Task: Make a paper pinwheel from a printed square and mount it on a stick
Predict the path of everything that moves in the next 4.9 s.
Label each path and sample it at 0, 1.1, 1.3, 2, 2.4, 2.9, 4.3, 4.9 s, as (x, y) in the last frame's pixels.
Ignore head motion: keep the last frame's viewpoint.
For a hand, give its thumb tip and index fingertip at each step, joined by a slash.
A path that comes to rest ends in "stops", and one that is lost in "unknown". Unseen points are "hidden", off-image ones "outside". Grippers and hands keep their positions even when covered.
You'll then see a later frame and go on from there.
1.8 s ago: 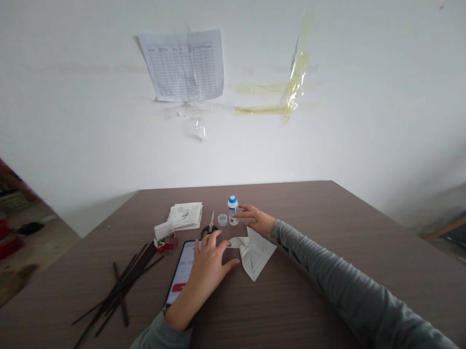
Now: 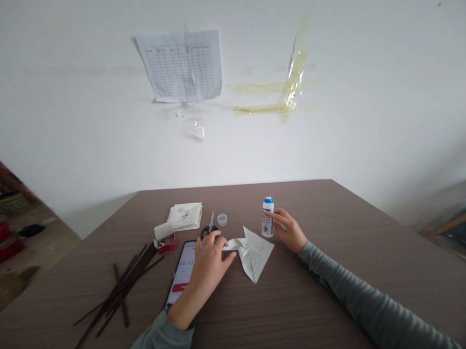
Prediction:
white glue bottle with blue top: (268, 217) (261, 231) (259, 231) (260, 228) (269, 228) (265, 220) (266, 221) (245, 210)
left hand: (225, 252)/(228, 248) (240, 259)/(240, 251) (240, 259)/(239, 250) (240, 263)/(238, 252) (238, 263)/(237, 252) (240, 265)/(236, 252) (236, 259)/(233, 248) (234, 260)/(232, 248)
right hand: (273, 224)/(260, 213) (251, 240)/(256, 239) (249, 241)/(257, 242) (249, 238)/(253, 237) (260, 229)/(257, 214) (268, 222)/(259, 217) (263, 226)/(265, 221) (242, 216)/(243, 211)

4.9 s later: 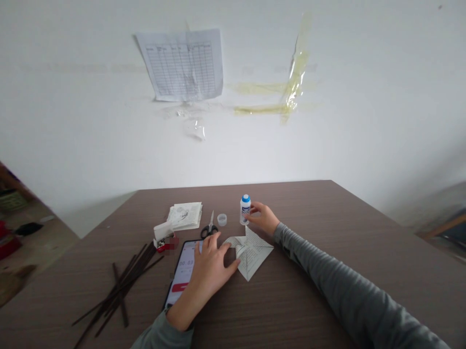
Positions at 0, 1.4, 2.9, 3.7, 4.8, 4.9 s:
white glue bottle with blue top: (245, 210) (235, 209) stops
left hand: (233, 260)/(231, 248) (234, 260)/(236, 249) (239, 263)/(239, 249) (238, 265)/(238, 249) (237, 262)/(239, 242) (238, 263)/(241, 242)
right hand: (242, 217)/(243, 211) (261, 248)/(256, 248) (249, 265)/(254, 252) (254, 249)/(251, 255) (254, 248)/(249, 250) (254, 248)/(249, 251)

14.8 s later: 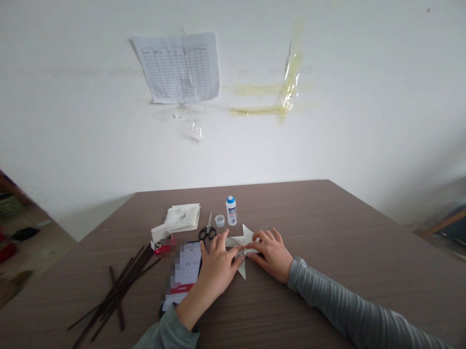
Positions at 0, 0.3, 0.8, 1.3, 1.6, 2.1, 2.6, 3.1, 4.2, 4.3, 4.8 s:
left hand: (236, 256)/(243, 248) (235, 256)/(242, 249) (235, 256)/(243, 247) (235, 255)/(243, 247) (234, 256)/(242, 247) (233, 257)/(242, 251) (233, 257)/(242, 250) (233, 261)/(240, 246) (229, 253)/(233, 239) (230, 254)/(235, 242) (229, 255)/(236, 246)
right hand: (248, 251)/(242, 249) (249, 252)/(241, 250) (249, 252)/(240, 250) (247, 252)/(239, 249) (250, 252)/(240, 249) (252, 251)/(240, 248) (248, 252)/(240, 250) (251, 249)/(243, 251) (261, 249)/(252, 249) (260, 249)/(252, 250) (258, 240)/(250, 237)

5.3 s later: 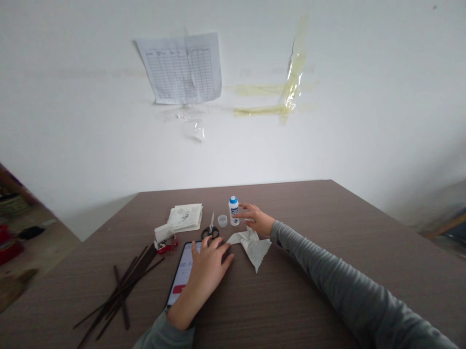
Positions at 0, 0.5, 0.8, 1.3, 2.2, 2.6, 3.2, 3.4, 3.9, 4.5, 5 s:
white glue bottle with blue top: (234, 210) (240, 208) (256, 207) (271, 214) (269, 220) (257, 223) (253, 225) (253, 226) (265, 213) (267, 210) (266, 214)
left hand: (225, 253)/(231, 247) (225, 254)/(232, 248) (225, 252)/(233, 250) (224, 251)/(233, 244) (244, 256)/(248, 246) (244, 257)/(248, 247) (243, 259)/(248, 248) (243, 259)/(249, 247) (243, 259)/(248, 248) stops
right hand: (244, 223)/(229, 218) (246, 218)/(233, 217) (260, 215)/(249, 214) (275, 222)/(264, 219) (262, 224)/(263, 222) (249, 227)/(254, 226) (246, 229)/(254, 230) (246, 229)/(254, 230) (258, 216)/(258, 213) (268, 210)/(264, 204) (266, 220)/(258, 220)

